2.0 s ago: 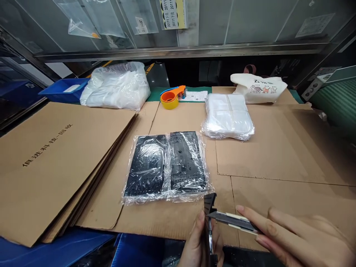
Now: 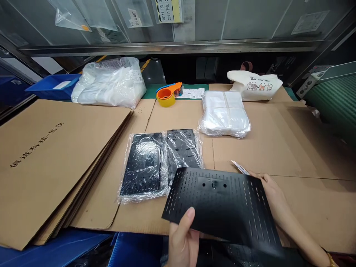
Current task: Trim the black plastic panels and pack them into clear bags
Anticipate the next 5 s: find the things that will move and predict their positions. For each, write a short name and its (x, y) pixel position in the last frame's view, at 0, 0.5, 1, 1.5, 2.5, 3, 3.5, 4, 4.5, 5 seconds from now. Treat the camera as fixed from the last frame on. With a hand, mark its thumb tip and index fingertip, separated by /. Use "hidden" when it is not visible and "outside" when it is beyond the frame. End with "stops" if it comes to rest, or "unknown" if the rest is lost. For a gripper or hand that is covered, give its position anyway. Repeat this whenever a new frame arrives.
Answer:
black slotted plastic panel: (221, 208) (225, 206) (228, 199) (222, 202) (220, 203) (223, 197) (229, 202) (254, 184) (286, 136) (271, 140)
left hand: (189, 205)/(183, 188) (204, 223)/(199, 196) (193, 208)/(189, 184) (242, 234)/(214, 182) (245, 244)/(243, 217) (173, 190)/(168, 165) (177, 201)/(168, 167) (178, 189)/(183, 154) (223, 123)/(226, 125) (218, 123)/(217, 124)
right hand: (251, 180)/(244, 173) (266, 192)/(248, 196) (266, 192)/(250, 193) (262, 193)/(242, 190) (259, 198)/(240, 194) (270, 196)/(250, 192) (278, 202)/(283, 189) (291, 191)/(274, 186) (287, 158)/(284, 153) (277, 161)/(270, 158)

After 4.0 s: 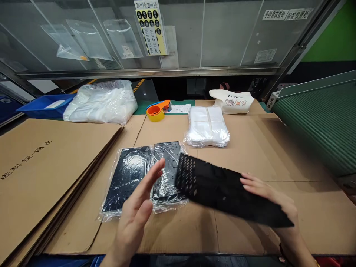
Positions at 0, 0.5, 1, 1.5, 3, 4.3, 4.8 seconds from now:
black slotted plastic panel: (228, 191) (258, 144) (247, 148) (239, 151) hidden hidden hidden
clear plastic bag: hidden hidden (207, 123) (207, 125) (201, 146) (206, 155) (221, 172)
left hand: (150, 198)/(159, 165) (204, 135)/(207, 137) (200, 135)/(200, 137) (205, 133)/(200, 133) (196, 135)/(200, 142) (225, 164)/(219, 152) (240, 197)/(234, 177)
right hand: (257, 194)/(244, 190) (260, 165)/(259, 160) (252, 168)/(248, 165) (245, 170)/(242, 171) unknown

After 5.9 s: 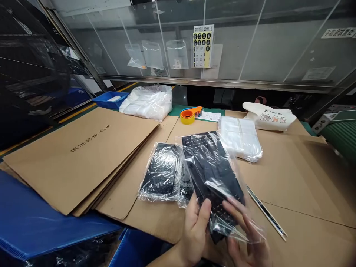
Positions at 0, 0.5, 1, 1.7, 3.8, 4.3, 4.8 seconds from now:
black slotted plastic panel: (212, 182) (210, 179) (259, 186) (196, 173) (197, 167) stops
clear plastic bag: (215, 185) (211, 184) (258, 184) (193, 174) (200, 167) stops
left hand: (208, 200)/(211, 183) (201, 192)/(207, 180) (238, 221)/(244, 205) (175, 199)/(178, 196) unknown

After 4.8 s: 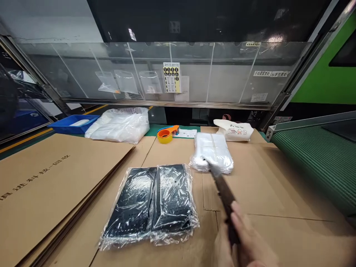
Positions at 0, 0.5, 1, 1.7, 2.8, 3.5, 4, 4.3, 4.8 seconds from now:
black slotted plastic panel: (224, 197) (220, 222) (225, 210) (217, 210) (205, 225) (212, 212) (260, 188) (260, 178) (260, 176)
left hand: (234, 232)/(225, 203) (180, 200)/(186, 206) (180, 198)/(182, 185) (188, 214)/(175, 187) (167, 209)/(168, 190) (181, 216)/(170, 191) (199, 186)/(203, 175) (202, 163)/(204, 162) (202, 157)/(204, 159)
right hand: (229, 236)/(221, 216) (259, 215)/(253, 204) (267, 213)/(252, 212) (255, 214)/(241, 210) (240, 225)/(228, 212) (242, 223)/(247, 197) (272, 207)/(264, 200) (270, 200)/(266, 202) (267, 200)/(265, 202)

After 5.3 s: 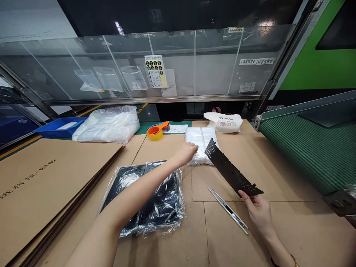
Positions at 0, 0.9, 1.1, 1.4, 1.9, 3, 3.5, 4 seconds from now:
black slotted plastic panel: (232, 170) (223, 172) (224, 170) (213, 196) (210, 197) (221, 185) (201, 180) (216, 182)
clear plastic bag: (201, 144) (200, 145) (201, 145) (193, 149) (195, 154) (201, 160) (199, 179) (216, 184)
left hand: (195, 151)/(195, 153) (197, 135)/(197, 141) (196, 140)/(194, 141) (184, 150)/(184, 152) (189, 154)/(193, 157) (203, 176)/(214, 164) (217, 205)/(228, 190) (212, 243)/(216, 212)
right hand: (239, 192)/(238, 190) (231, 192)/(235, 204) (234, 190)/(236, 200) (237, 208)/(229, 208) (231, 210)/(226, 207) (221, 214)/(220, 214) (211, 219)/(211, 219) (212, 215)/(210, 217)

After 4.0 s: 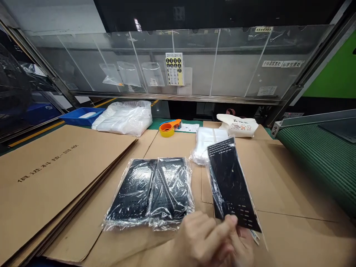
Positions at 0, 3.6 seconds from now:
black slotted plastic panel: (231, 185) (149, 190)
black slotted plastic panel: (340, 132) (206, 225)
clear plastic bag: (231, 187) (149, 192)
left hand: (230, 247)/(234, 217) (193, 218)/(198, 208)

